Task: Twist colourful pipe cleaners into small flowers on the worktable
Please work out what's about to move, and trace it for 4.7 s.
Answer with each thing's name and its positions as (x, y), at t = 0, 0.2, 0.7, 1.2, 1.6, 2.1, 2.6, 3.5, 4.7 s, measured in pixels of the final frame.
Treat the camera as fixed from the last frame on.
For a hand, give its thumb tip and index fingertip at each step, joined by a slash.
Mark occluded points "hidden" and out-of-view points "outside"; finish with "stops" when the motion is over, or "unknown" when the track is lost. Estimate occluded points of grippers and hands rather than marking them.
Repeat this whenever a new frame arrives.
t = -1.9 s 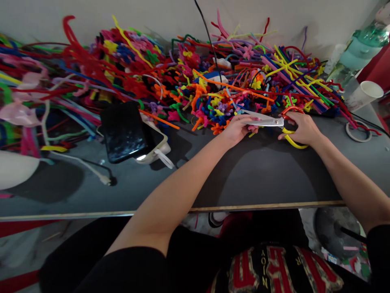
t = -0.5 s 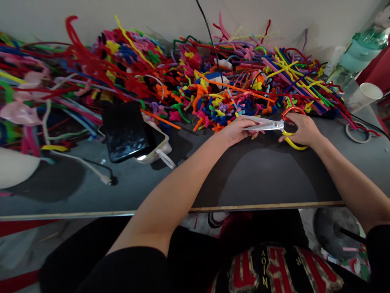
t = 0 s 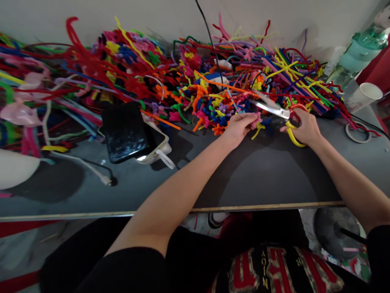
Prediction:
scissors with red and yellow handles: (285, 115) (302, 103) (292, 117) (293, 117) (293, 117) (293, 117) (292, 117) (299, 106) (280, 122)
small pink pipe cleaner flower: (256, 120) (261, 123) (266, 126) (271, 131) (270, 125) (269, 123) (266, 121) (260, 117) (257, 121)
left hand: (259, 116)/(258, 121) (262, 117)/(263, 121) (268, 124)/(267, 129) (271, 130)/(271, 133) (271, 123)/(269, 120) (269, 123)/(268, 121) (267, 119)/(267, 120) (262, 112)/(261, 121) (261, 113)/(256, 122)
right hand: (280, 126)/(287, 117) (290, 114)/(299, 111) (289, 121)/(292, 114) (273, 130)/(273, 134) (274, 123)/(273, 129) (273, 124)/(272, 128) (294, 132)/(300, 115) (288, 121)/(299, 118) (277, 136)/(280, 117)

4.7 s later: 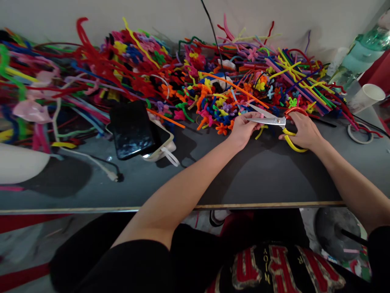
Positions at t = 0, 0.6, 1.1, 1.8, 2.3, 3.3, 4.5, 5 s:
scissors with red and yellow handles: (282, 122) (282, 122) (282, 121) (282, 122) (293, 112) stops
small pink pipe cleaner flower: (260, 120) (258, 123) (258, 124) (258, 123) (261, 114) (269, 121) (267, 118) (271, 123)
left hand: (264, 113)/(258, 121) (264, 114)/(261, 119) (264, 115)/(262, 118) (262, 115)/(261, 119) (260, 112)/(262, 110) (267, 120)/(267, 122) (265, 115)/(267, 119) (269, 120)/(267, 123)
right hand: (279, 136)/(282, 117) (279, 136)/(283, 119) (279, 136)/(282, 117) (279, 135)/(283, 123) (293, 123)/(301, 113) (270, 121)/(269, 122) (276, 117)/(273, 120) (270, 121)/(270, 122)

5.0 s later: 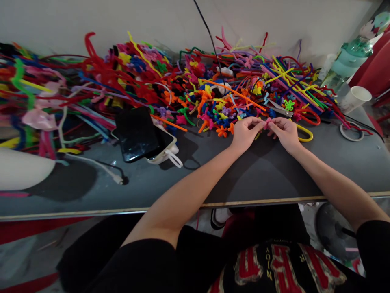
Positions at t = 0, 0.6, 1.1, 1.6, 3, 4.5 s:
left hand: (266, 122)/(264, 124) (265, 123)/(264, 128) (268, 124)/(265, 130) (270, 125)/(267, 129) (268, 124)/(266, 132) (265, 124)/(266, 122)

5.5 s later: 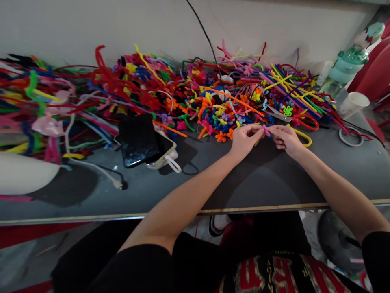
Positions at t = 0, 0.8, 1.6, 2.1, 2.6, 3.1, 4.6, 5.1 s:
small pink pipe cleaner flower: (266, 130) (264, 130) (267, 131) (269, 128) (266, 133) (266, 134) (284, 165) (284, 165)
left hand: (264, 129)/(265, 130) (266, 130)/(264, 130) (269, 130)/(266, 134) (267, 132)/(268, 128) (271, 135)/(266, 139) (270, 136)/(267, 137) (281, 170)/(283, 157) (281, 168)/(285, 152)

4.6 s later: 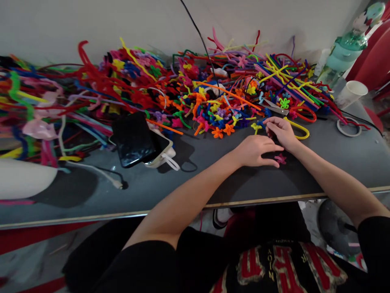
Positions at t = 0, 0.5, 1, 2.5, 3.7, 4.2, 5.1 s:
small pink pipe cleaner flower: (281, 159) (281, 159) (284, 164) (263, 124) (263, 122) (264, 122) (261, 121)
left hand: (279, 163)/(281, 151) (279, 161)/(283, 146) (282, 165)/(288, 152) (257, 125)/(260, 128) (262, 121)/(260, 128) (263, 121)/(261, 128) (261, 121)/(260, 124)

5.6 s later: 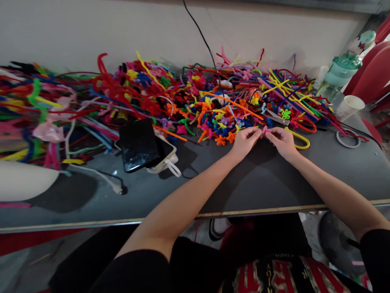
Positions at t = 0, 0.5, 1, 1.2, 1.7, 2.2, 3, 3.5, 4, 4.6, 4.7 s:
left hand: (264, 130)/(262, 136) (264, 130)/(262, 137) (263, 128)/(263, 135) (263, 129)/(265, 128) (263, 134)/(268, 128) (264, 131)/(263, 131) (264, 130)/(264, 129) (266, 135)/(263, 135) (266, 133)/(266, 139) (264, 129)/(263, 125) (264, 129)/(264, 128)
right hand: (265, 133)/(265, 135) (264, 134)/(264, 136) (268, 129)/(267, 136) (267, 130)/(266, 136) (266, 133)/(267, 140) (264, 134)/(264, 133) (265, 133)/(264, 136) (266, 136)/(271, 142) (267, 138)/(272, 143) (267, 132)/(265, 137) (266, 133)/(265, 138)

